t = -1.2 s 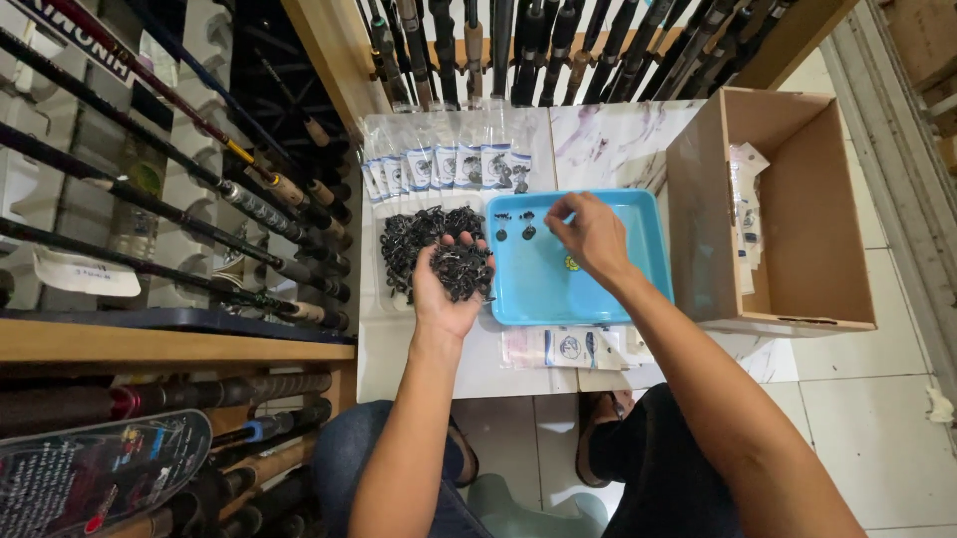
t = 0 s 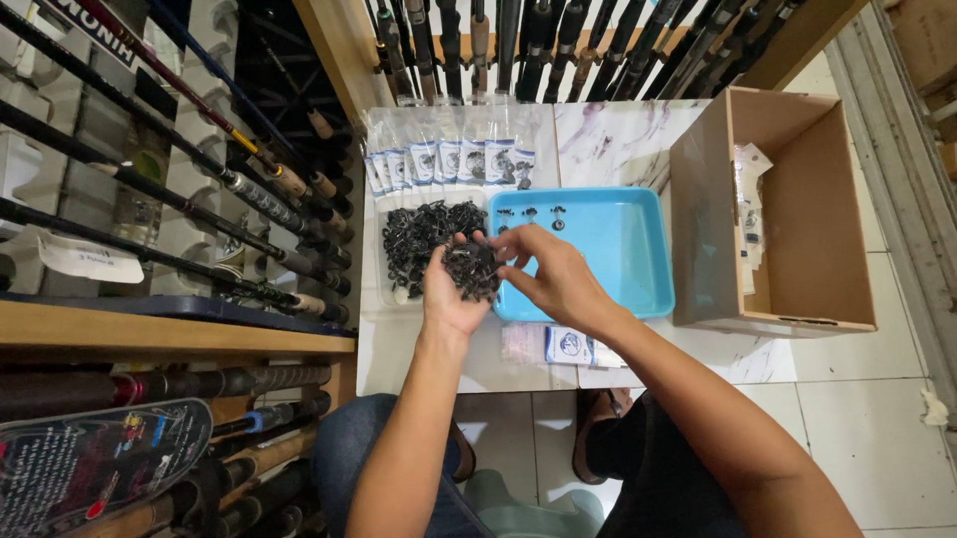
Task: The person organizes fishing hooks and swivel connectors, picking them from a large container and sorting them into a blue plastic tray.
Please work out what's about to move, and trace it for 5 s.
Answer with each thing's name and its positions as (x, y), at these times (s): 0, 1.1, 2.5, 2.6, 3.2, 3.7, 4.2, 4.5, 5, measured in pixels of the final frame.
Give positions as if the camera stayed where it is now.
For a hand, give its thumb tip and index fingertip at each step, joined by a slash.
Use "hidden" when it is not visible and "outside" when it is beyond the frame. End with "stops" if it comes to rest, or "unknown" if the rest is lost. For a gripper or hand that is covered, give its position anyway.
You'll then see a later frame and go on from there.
small black swivel connector: hidden (499, 279) (571, 227) (566, 228) (587, 226) (589, 226) (595, 239) (593, 235) (593, 228)
right hand: (498, 272)/(495, 248) (499, 289)/(499, 284) (566, 221)/(564, 208) (565, 220)/(564, 205) (596, 213)/(585, 212) (591, 225)/(585, 222) (599, 232)/(600, 228) (603, 230)/(603, 227) (583, 229)/(587, 225)

